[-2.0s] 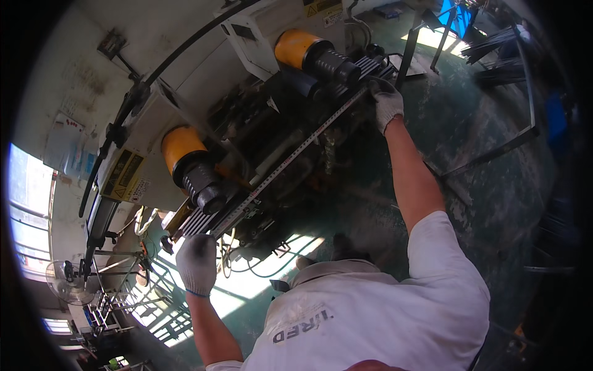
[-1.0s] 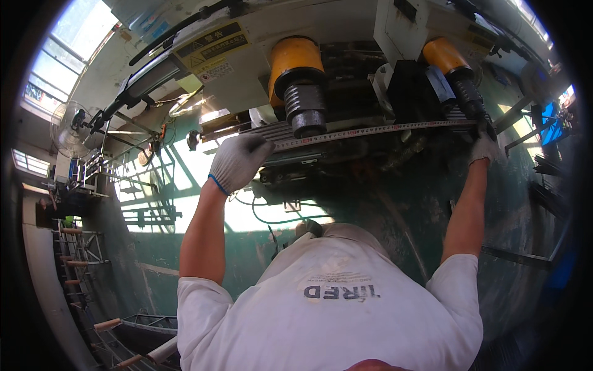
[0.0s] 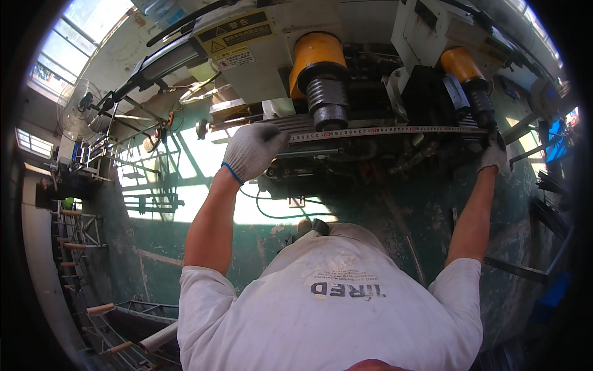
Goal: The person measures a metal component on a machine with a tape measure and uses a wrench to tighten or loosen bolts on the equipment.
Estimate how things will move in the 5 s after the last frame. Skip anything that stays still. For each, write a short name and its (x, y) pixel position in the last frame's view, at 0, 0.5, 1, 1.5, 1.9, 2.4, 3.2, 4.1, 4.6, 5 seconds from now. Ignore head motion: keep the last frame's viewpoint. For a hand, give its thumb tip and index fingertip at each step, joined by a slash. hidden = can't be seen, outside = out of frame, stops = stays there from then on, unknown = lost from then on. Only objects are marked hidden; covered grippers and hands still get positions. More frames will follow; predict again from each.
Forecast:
tape measure: (280, 139) (279, 156) (240, 238) (197, 260) (190, 253) (167, 224) (184, 226) (278, 206) (316, 154) (313, 139)
left hand: (287, 136)/(278, 139) (281, 153)/(274, 156) (236, 234)/(235, 241) (196, 255)/(200, 262) (192, 247)/(196, 251) (168, 218)/(173, 225) (190, 223)/(191, 226) (281, 209)/(279, 206) (325, 156)/(316, 154) (326, 142)/(316, 139)
right hand: (494, 131)/(491, 128) (497, 140)/(491, 137) (319, 202)/(327, 190) (221, 165)/(222, 148) (205, 144)/(209, 126) (209, 143)/(216, 135) (236, 170)/(238, 174) (452, 176)/(452, 168) (479, 138)/(482, 132) (480, 126)/(481, 124)

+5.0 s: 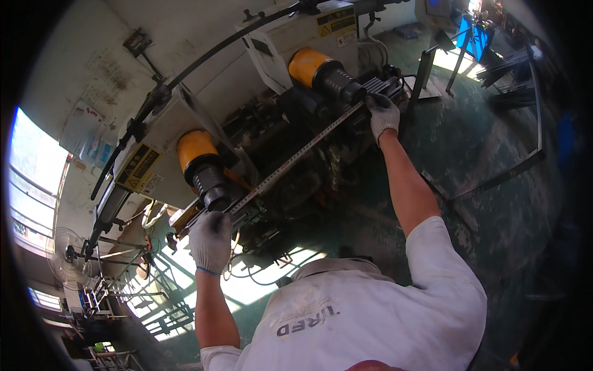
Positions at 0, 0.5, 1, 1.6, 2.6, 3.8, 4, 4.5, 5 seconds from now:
tape measure: (221, 218) (206, 233) (210, 226) (209, 224) (204, 224) hidden hidden hidden hidden
left hand: (227, 216)/(222, 217) (205, 229)/(204, 237) (204, 227)/(203, 230) (204, 224)/(203, 227) (207, 219)/(207, 221) (212, 210)/(210, 214) stops
right hand: (366, 98)/(367, 94) (375, 93)/(378, 90) (383, 91)/(385, 87) (383, 90)/(386, 87) (195, 84)/(189, 66) (167, 68)/(146, 47) (170, 77)/(147, 64) (163, 87)/(140, 75) (161, 84)/(139, 71)

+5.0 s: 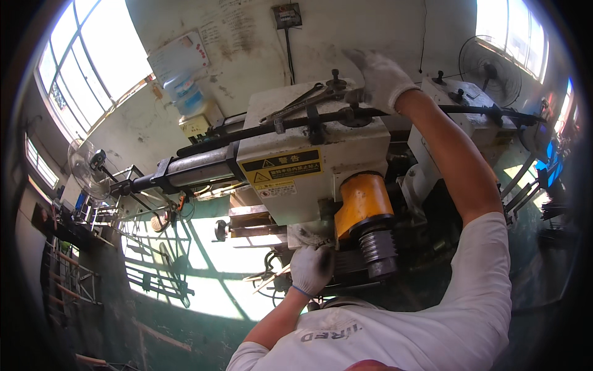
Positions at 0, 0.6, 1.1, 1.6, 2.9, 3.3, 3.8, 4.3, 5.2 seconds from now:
dark hex nut: hidden (340, 115) (331, 116) (328, 116) hidden hidden hidden hidden (323, 120)
dark hex nut: (280, 125) (280, 125) (280, 125) (280, 125) (284, 125) (285, 124) (288, 123) (293, 122) (301, 121)
right hand: (360, 91)/(343, 56) (346, 90)/(334, 68) (347, 83)/(334, 48) (345, 74)/(336, 45) (262, 112)/(281, 105) (264, 79)/(277, 92) (268, 110)/(287, 100) (283, 102)/(293, 99) (331, 115)/(320, 93)

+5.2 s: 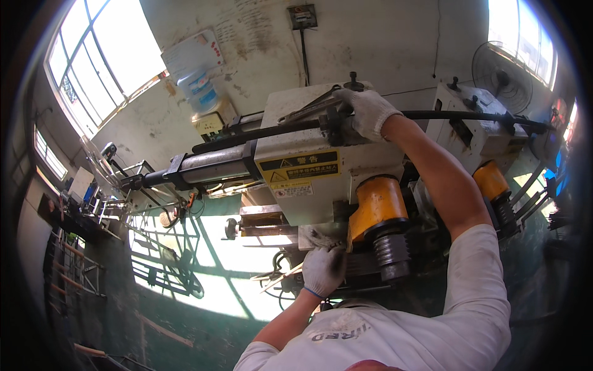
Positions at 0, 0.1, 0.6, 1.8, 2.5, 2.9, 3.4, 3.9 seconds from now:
large silver adjustable wrench: (313, 109) (313, 109) (313, 109) (392, 51) (342, 92) (351, 83) (355, 114) (346, 146)
dark hex nut: (344, 122) (342, 122) (348, 121) (341, 120) (330, 123) (345, 121) (333, 132) (330, 130)
right hand: (349, 118)/(339, 96) (346, 114)/(339, 98) (358, 124)/(344, 108) (405, 3)/(393, 17) (373, 17)/(377, 50) outside/(363, 11) (414, 32)/(411, 71) (402, 146)/(386, 165)

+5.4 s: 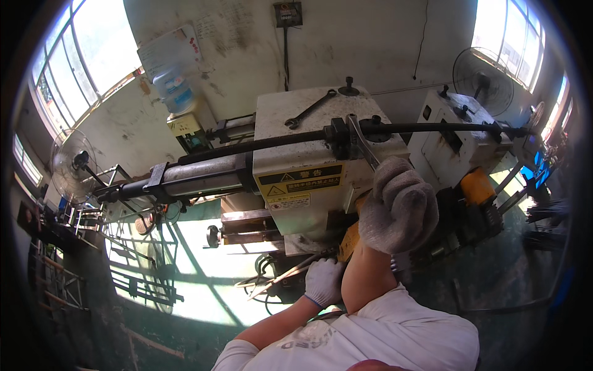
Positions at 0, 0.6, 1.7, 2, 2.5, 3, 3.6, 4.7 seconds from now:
large silver adjustable wrench: (372, 158) (442, 144) (345, 70) (347, 95) (345, 101) (299, 88) (347, 130) hidden
dark hex nut: (329, 134) (329, 134) (337, 124) (335, 133) (333, 142) (333, 141) (333, 141) hidden
left hand: (350, 280)/(341, 271) (351, 272)/(342, 268) (349, 265)/(341, 264) (349, 262)/(340, 260) (351, 264)/(341, 263) (347, 267)/(340, 263) (335, 264)/(331, 261) (433, 311)/(427, 300)
right hand: (418, 195)/(401, 209) (519, 164)/(494, 190) (331, 5)/(334, 6) (351, 20)/(344, 32) (351, 31)/(345, 33) (262, 73)/(273, 76) (314, 199)/(313, 177) (429, 308)/(421, 302)

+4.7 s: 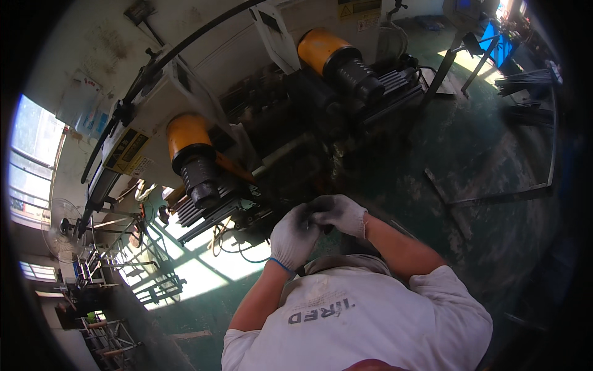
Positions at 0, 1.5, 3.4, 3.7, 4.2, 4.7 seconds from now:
tape measure: (307, 219) (203, 218) (214, 209) (217, 212) (214, 220) (257, 230)
left hand: (316, 220)/(309, 208) (207, 220)/(207, 219) (204, 216)/(202, 214) (208, 218)/(208, 217) (221, 218)/(220, 218) (259, 218)/(268, 218)
right hand: (313, 217)/(308, 211) (386, 101)/(387, 94) (402, 91)/(409, 88) (406, 91)/(409, 89) (289, 208)/(291, 204) (285, 233)/(289, 218)

